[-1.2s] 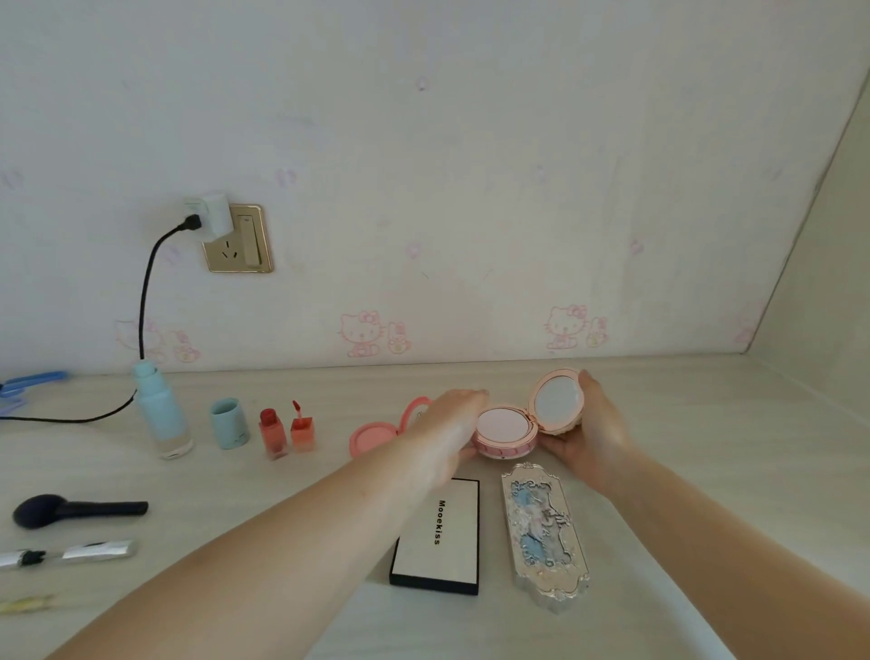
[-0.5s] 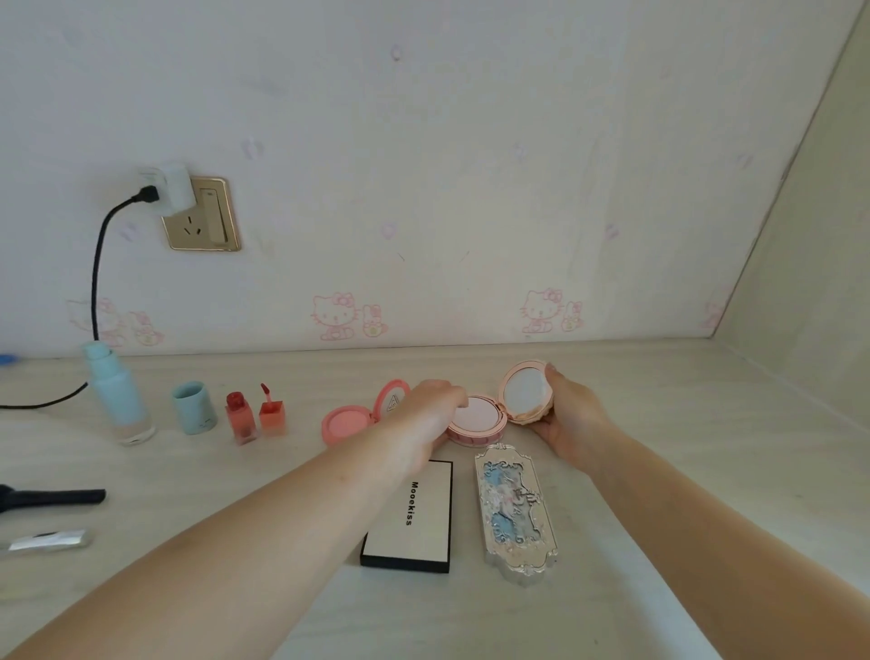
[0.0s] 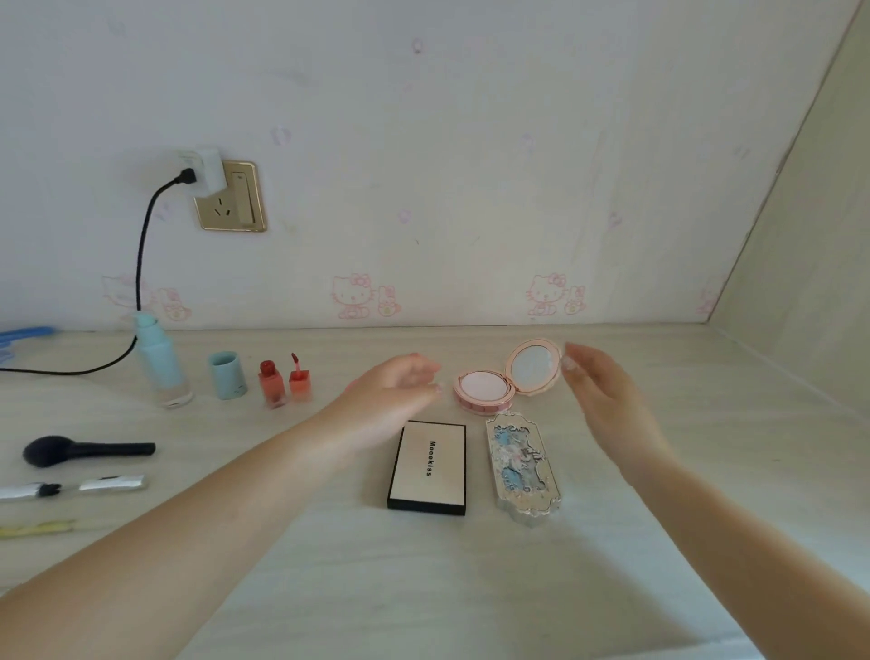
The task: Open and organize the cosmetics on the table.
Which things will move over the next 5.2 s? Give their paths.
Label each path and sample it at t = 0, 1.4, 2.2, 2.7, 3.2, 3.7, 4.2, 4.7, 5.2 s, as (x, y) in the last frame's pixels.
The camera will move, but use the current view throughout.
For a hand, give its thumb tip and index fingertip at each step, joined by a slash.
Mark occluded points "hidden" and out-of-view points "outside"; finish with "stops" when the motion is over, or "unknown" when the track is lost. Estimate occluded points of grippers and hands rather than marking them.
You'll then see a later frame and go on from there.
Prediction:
black and cream rectangular contour palette: (428, 467) (361, 429) (311, 446) (335, 462) (348, 460) (357, 472) (354, 478) stops
left hand: (450, 384)/(448, 362) (357, 426)/(377, 388) (310, 429)/(348, 418) (287, 438)/(335, 428) (283, 448)/(309, 433) (293, 430)/(267, 403) (308, 438)/(290, 393) (346, 400)/(321, 356) (502, 462)/(519, 426)
right hand: (562, 356)/(559, 340) (350, 476)/(357, 396) (309, 462)/(304, 448) (355, 420)/(324, 421) (411, 445)/(389, 432) (421, 461)/(385, 438) (412, 447)/(422, 473) (485, 386)/(481, 377) (494, 498)/(515, 438)

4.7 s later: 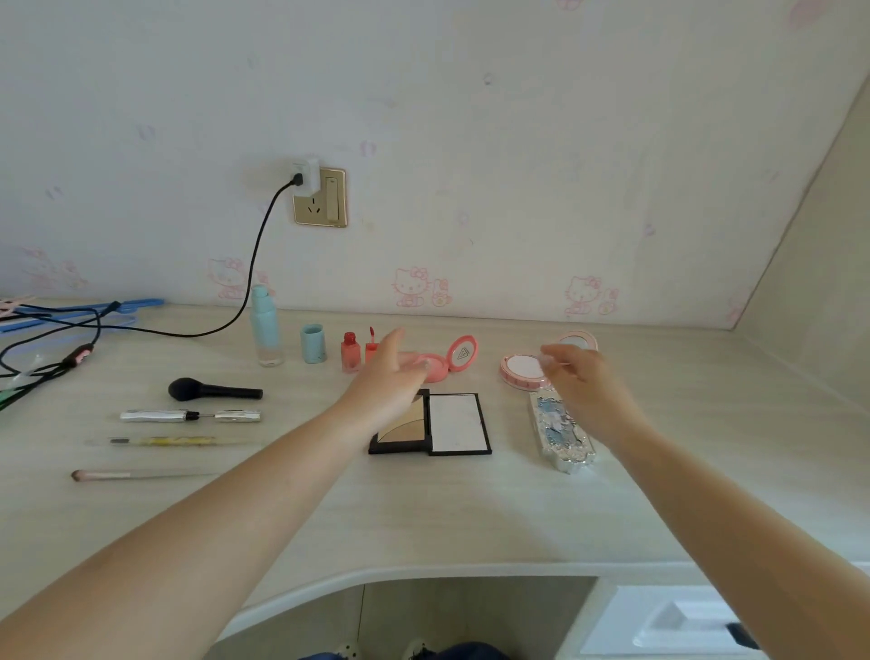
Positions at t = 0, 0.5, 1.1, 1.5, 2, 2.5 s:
ornate white and blue eyeshadow palette: (560, 427) (561, 424) (585, 412) (577, 407) (587, 414) (588, 425)
left hand: (428, 358)/(404, 326) (549, 419)/(562, 393) (557, 393)/(565, 402) (577, 392)/(594, 394) (568, 393)/(591, 398) (542, 413)/(564, 411)
right hand: (538, 357)/(532, 352) (540, 448)/(558, 405) (604, 410)/(579, 401) (592, 417)/(577, 399) (602, 386)/(574, 418) (628, 392)/(601, 407)

